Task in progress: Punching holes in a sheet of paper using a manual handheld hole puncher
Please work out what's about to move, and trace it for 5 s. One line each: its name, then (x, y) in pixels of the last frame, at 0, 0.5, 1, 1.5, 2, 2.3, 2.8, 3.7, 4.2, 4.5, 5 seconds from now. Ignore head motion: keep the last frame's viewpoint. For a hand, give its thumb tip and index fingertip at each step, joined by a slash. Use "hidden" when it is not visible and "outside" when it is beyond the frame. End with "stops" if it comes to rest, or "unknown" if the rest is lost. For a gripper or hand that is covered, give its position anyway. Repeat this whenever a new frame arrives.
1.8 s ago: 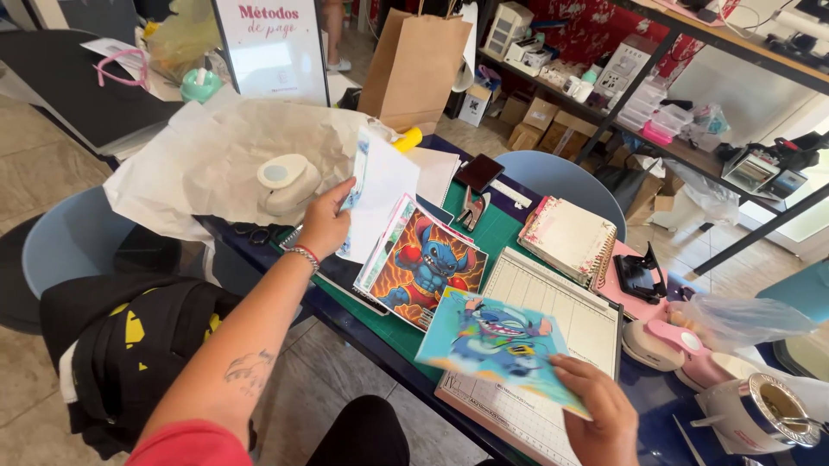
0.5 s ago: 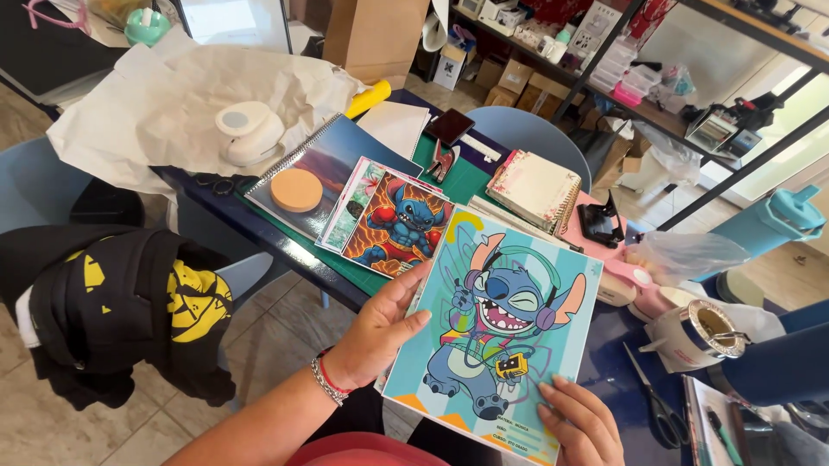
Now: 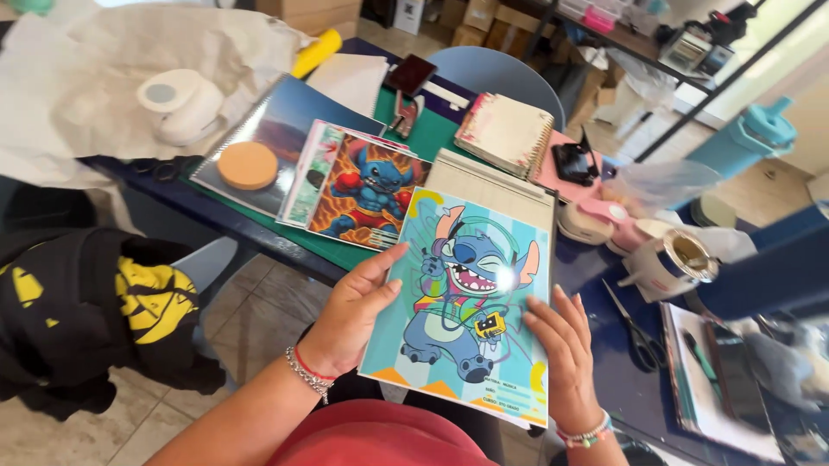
white notebook page with decorated margin: (456, 294) (540, 241) (529, 229) (533, 228) (541, 232) (545, 225) (561, 220) (588, 212) (595, 206) (601, 204) (585, 254)
left hand: (399, 283)/(407, 246) (450, 243)/(449, 234) (465, 219)/(467, 212) (471, 216)/(473, 217) (472, 219)/(475, 214) (476, 213)/(477, 206) (481, 207)/(478, 201) (470, 276)/(487, 250) (465, 275)/(487, 260) (463, 279)/(485, 266) (453, 298)/(465, 289)
right hand: (531, 345)/(530, 317) (597, 265)/(615, 257) (578, 249)/(582, 241) (579, 248)/(583, 245) (587, 255)/(595, 247) (598, 253)/(609, 241) (614, 248)/(626, 237) (638, 243)/(648, 225) (644, 244)/(657, 225) (649, 255)/(661, 240) (643, 290)/(656, 273)

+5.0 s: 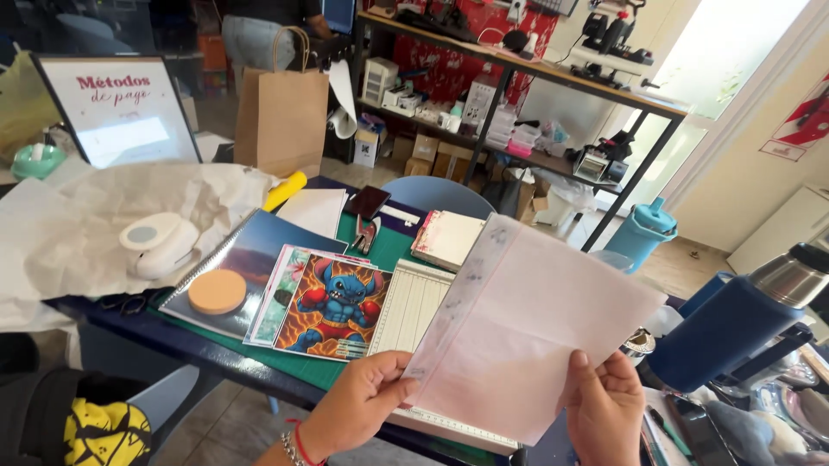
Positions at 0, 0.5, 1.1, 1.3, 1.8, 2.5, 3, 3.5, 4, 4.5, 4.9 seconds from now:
white notebook page with decorated margin: (525, 330) (518, 329) (486, 336) (477, 338) (479, 338) (451, 349) (441, 356) (447, 362) stops
teal and black pen: (665, 430) (665, 430) (665, 430) (665, 430) (665, 430) (665, 430) (665, 430) (588, 377) (521, 331) (461, 289) (456, 285)
left hand: (418, 385)/(428, 376) (414, 381)/(427, 364) (407, 389)/(418, 357) (398, 394)/(401, 346) (399, 399)/(403, 348) (402, 388)/(414, 353) (400, 397)/(427, 364) (402, 402)/(425, 380) (413, 394)/(434, 371) (414, 385)/(433, 373) (418, 383)/(431, 373)
right hand: (582, 357)/(589, 342) (579, 357)/(586, 336) (534, 345)/(532, 344) (526, 349)/(526, 338) (527, 349)/(529, 335) (490, 350)/(497, 346) (482, 356)/(508, 332) (660, 427)/(669, 436) (641, 385)/(656, 384) (426, 296)/(431, 283) (430, 298)/(432, 293)

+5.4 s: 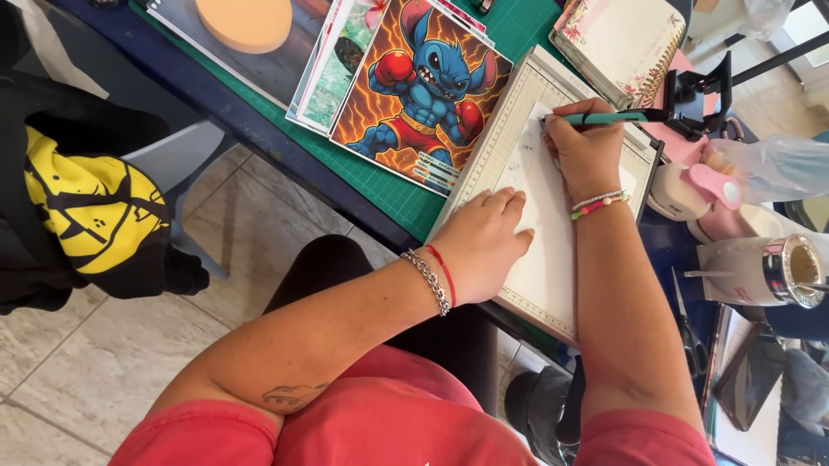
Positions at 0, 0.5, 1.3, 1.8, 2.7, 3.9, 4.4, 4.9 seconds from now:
white notebook page with decorated margin: (547, 227) (547, 227) (547, 227) (547, 227) (547, 227) (547, 227) (547, 227) (560, 256)
teal and black pen: (596, 118) (605, 118) (585, 171) (583, 167) (582, 207) (554, 226) (663, 243) (669, 312)
left hand: (516, 246)/(529, 233) (524, 250)/(523, 237) (523, 298)/(527, 236) (523, 296)/(528, 234) (533, 383)/(545, 288) (527, 382)/(544, 289) (521, 320)/(539, 294) (511, 243)/(539, 236)
right hand: (549, 121)/(556, 114) (549, 121)/(555, 115) (526, 179)/(531, 173) (528, 176)/(531, 170) (518, 215)/(523, 213) (496, 247)/(494, 235) (635, 259)/(660, 245) (652, 334)/(666, 327)

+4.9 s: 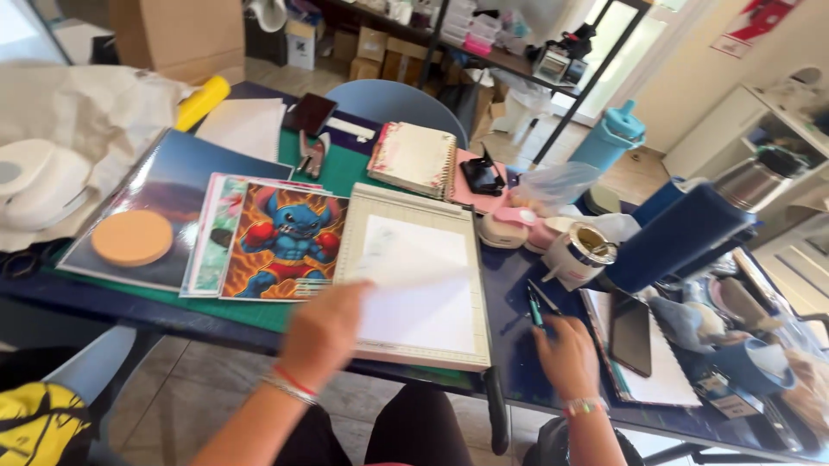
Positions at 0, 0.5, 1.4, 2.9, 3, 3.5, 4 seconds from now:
turquoise Stitch cover sheet with white back: (417, 252) (417, 252) (417, 252) (417, 252) (422, 344) (455, 327) (479, 342)
white notebook page with decorated margin: (408, 298) (260, 212) (250, 238) stops
black two-hole punch: (482, 173) (477, 173) (453, 166) (320, 394) (325, 394) (321, 393) (336, 406)
left hand: (355, 300)/(369, 286) (212, 243)/(227, 242) (343, 247)/(354, 229) (291, 387)/(322, 385) (298, 392)/(322, 377) (295, 397)/(317, 366) outside/(296, 382)
right hand: (534, 330)/(542, 320) (489, 191)/(487, 188) (462, 199)/(475, 160) (524, 377)/(495, 351) (512, 354)/(510, 329) (549, 360)/(563, 340) (565, 376)/(579, 354)

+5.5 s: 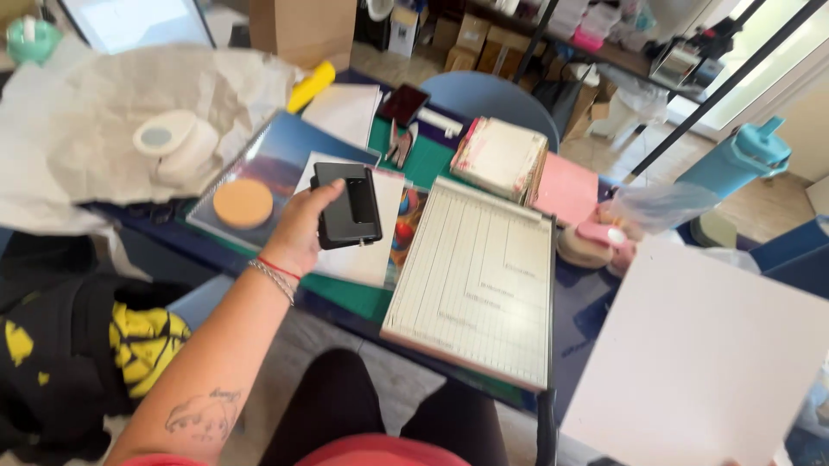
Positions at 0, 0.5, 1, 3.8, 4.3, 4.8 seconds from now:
black two-hole punch: (347, 205) (396, 175) (420, 172) hidden hidden hidden
left hand: (349, 182)/(352, 187) (418, 159)/(397, 159) (440, 153)/(410, 147) outside outside outside

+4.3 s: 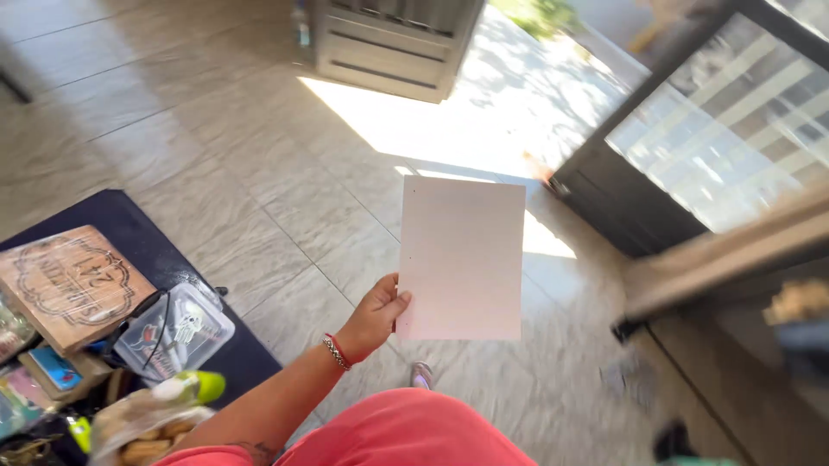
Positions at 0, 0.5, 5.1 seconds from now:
turquoise Stitch cover sheet with white back: (461, 259) (389, 111) outside
left hand: (412, 294)/(419, 280) (369, 166)/(370, 153) outside

